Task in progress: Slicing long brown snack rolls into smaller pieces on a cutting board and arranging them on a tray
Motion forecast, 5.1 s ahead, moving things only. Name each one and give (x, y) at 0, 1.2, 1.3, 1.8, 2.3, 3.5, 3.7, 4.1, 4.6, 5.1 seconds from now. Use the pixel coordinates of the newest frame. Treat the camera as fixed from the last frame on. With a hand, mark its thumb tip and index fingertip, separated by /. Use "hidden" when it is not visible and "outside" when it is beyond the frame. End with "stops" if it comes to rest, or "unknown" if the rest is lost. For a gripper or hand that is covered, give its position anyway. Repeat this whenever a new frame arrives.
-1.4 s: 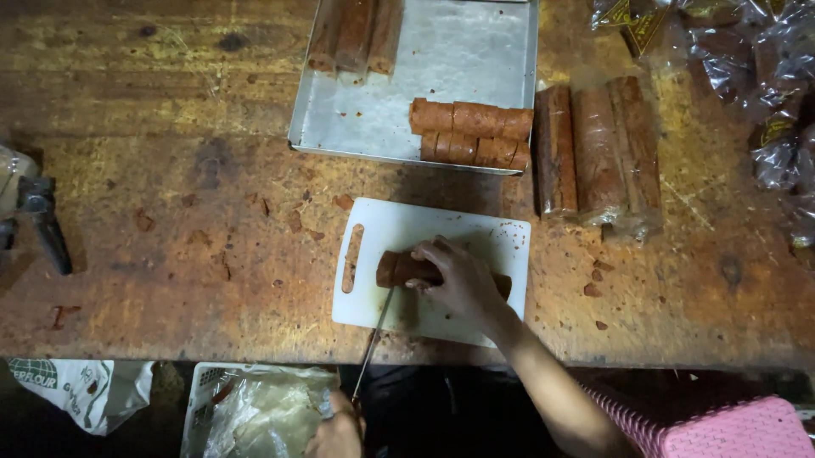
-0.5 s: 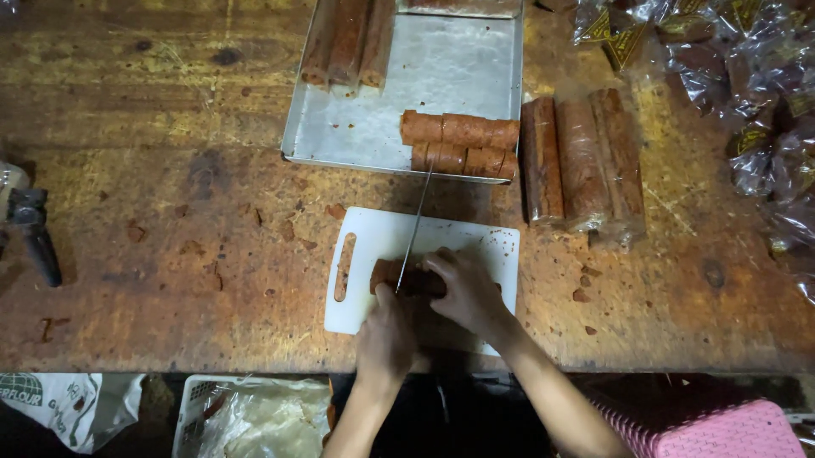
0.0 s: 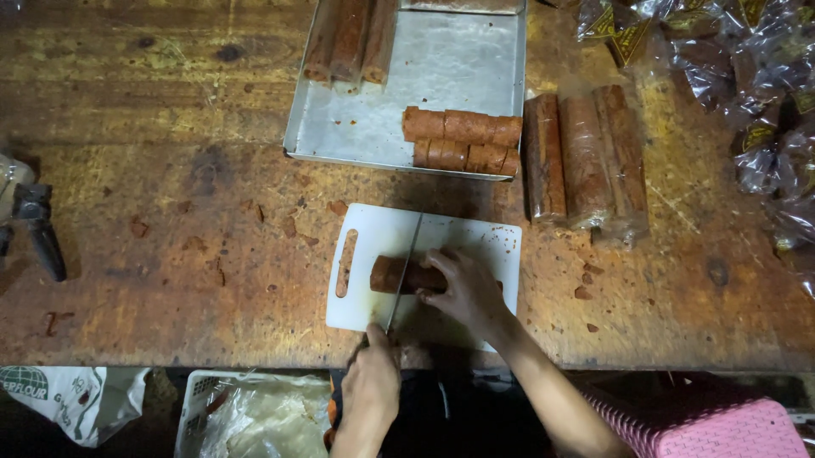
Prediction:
white-handled kitchen knife: (400, 288) (426, 257) (425, 268) (407, 322) (426, 300) (414, 344) (409, 348) (450, 284) (451, 292) (426, 350)
left hand: (377, 357)/(383, 347) (415, 332)/(418, 313) (411, 322)/(398, 306) (390, 387)/(379, 393) (418, 357)/(407, 359) (400, 411)/(386, 411) (384, 423)/(370, 423) (446, 326)/(434, 320) (452, 330)/(430, 335) (402, 427)/(393, 425)
right hand: (421, 293)/(425, 268) (459, 301)/(446, 274) (447, 306)/(446, 273) (437, 298)/(442, 271) (460, 306)/(459, 269) (452, 300)/(464, 280) (451, 302)/(465, 280) (506, 317)/(481, 295) (472, 308)/(484, 290) (469, 302)/(491, 287)

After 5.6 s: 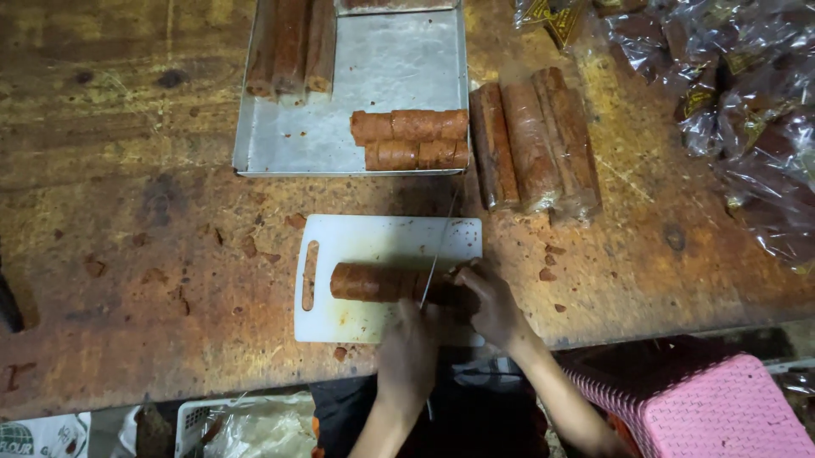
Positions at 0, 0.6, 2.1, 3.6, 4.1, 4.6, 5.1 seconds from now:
white-handled kitchen knife: (433, 270) (426, 292) (441, 277) (453, 281) (435, 336) (322, 351) (280, 275)
left hand: (427, 322)/(428, 312) (423, 342)/(394, 317) (441, 308)/(430, 313) (450, 317)/(443, 315) (430, 380)/(415, 370) (339, 379)/(317, 386) (360, 308)/(308, 237)
right hand: (484, 306)/(456, 288) (449, 303)/(456, 286) (489, 309)/(468, 287) (502, 317)/(477, 287) (465, 301)/(472, 286) (470, 310)/(468, 284) (424, 320)/(426, 257)

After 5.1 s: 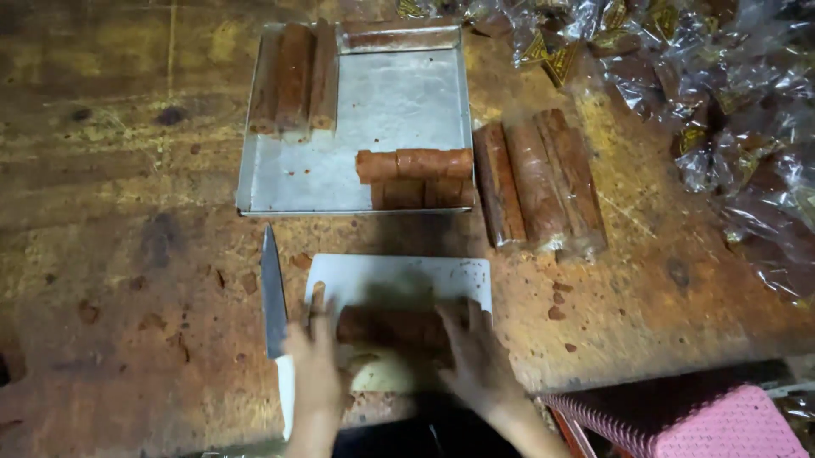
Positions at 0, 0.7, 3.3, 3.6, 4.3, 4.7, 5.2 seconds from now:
white-handled kitchen knife: (276, 324) (276, 324) (276, 324) (276, 324) (288, 308) (334, 302) (360, 283)
brown snack roll: (400, 328) (403, 123) (407, 149) stops
brown snack roll: (400, 37) (400, 37) (401, 336) (404, 336) (404, 330) stops
left hand: (372, 357)/(320, 288) (383, 139)/(383, 121) unknown
right hand: (440, 371)/(440, 305) (430, 135)/(419, 115) (397, 358)/(362, 310) (389, 362)/(362, 316) (361, 349)/(357, 320) (384, 347)/(364, 319) (379, 341)/(355, 308)

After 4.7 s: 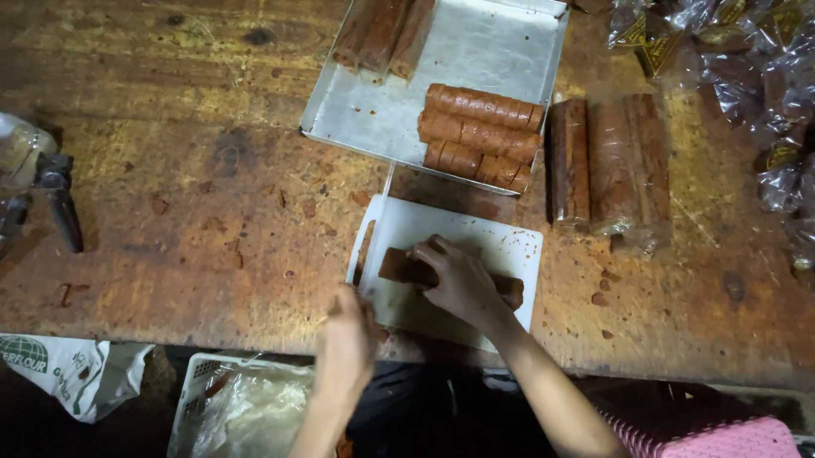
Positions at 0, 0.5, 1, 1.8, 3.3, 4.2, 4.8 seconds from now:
white-handled kitchen knife: (372, 248) (399, 236) (388, 283) (411, 250) (416, 251) (406, 329) (440, 256)
left hand: (359, 312)/(358, 307) (385, 294)/(386, 291) (378, 343)/(362, 330) (401, 304)/(392, 302) (408, 309)/(398, 309) (391, 382)/(382, 384) (429, 306)/(417, 309)
right hand: (428, 290)/(415, 259) (425, 283)/(408, 247) (412, 284)/(413, 256) (441, 286)/(431, 256) (454, 292)/(443, 259) (440, 287)/(444, 256) (471, 297)/(460, 265)

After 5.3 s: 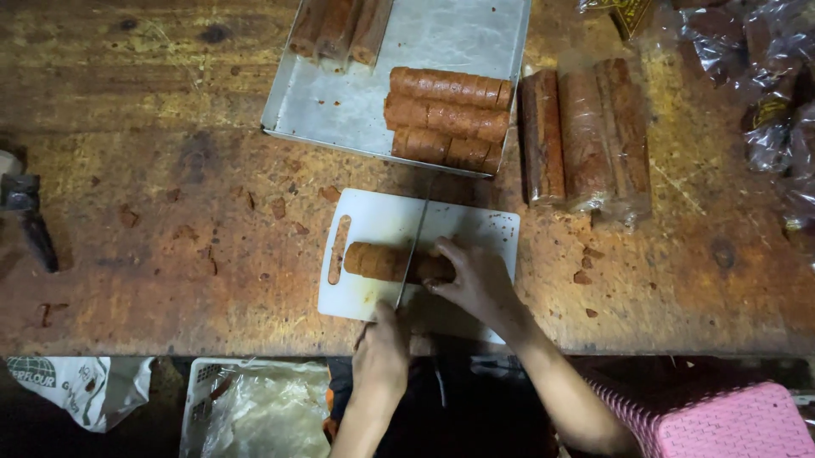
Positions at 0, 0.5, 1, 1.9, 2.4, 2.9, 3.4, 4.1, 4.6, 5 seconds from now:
white-handled kitchen knife: (407, 271) (391, 332) (405, 258) (415, 292) (400, 339) (443, 259) (441, 258) (412, 345) (429, 295) (459, 262)
left hand: (413, 333)/(392, 324) (376, 392)/(362, 403) (399, 326)/(386, 329) (410, 349)/(390, 344) (395, 388)/(373, 403) (437, 300)/(424, 300) (427, 308)/(412, 295) (404, 400)/(382, 415) (422, 345)/(409, 348) (449, 304)/(443, 307)
right hand: (429, 287)/(434, 257) (424, 286)/(433, 253) (442, 293)/(441, 255) (443, 291)/(449, 259) (443, 293)/(451, 257) (489, 300)/(463, 268) (464, 297)/(471, 270) (454, 291)/(468, 265) (465, 308)/(469, 269) (500, 310)/(478, 268)

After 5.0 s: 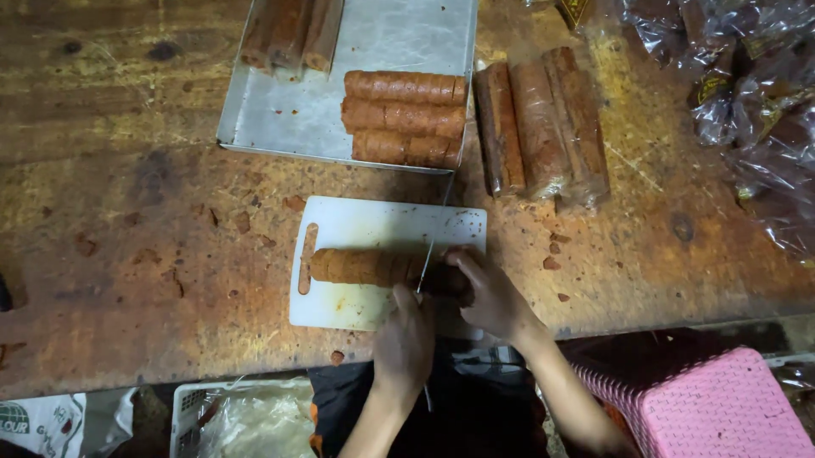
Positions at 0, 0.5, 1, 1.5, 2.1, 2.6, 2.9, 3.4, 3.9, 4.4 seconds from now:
white-handled kitchen knife: (428, 260) (416, 298) (399, 348) (442, 262) (430, 300) (413, 342) (442, 290) (450, 284) (426, 353) (276, 299)
left hand: (421, 302)/(416, 306) (407, 354)/(394, 360) (393, 406)/(369, 422) (428, 322)/(423, 305) (416, 356)/(396, 345) (408, 391)/(384, 407) (430, 342)/(431, 338) (449, 319)/(429, 317) (414, 407)/(396, 417) (302, 361)/(280, 363)
right hand: (471, 304)/(446, 263) (437, 293)/(444, 267) (436, 308)/(447, 273) (472, 306)/(460, 267) (450, 296)/(459, 270) (449, 303)/(460, 271) (473, 304)/(468, 268) (470, 302)/(471, 277) (469, 302)/(477, 275) (465, 304)/(470, 274)

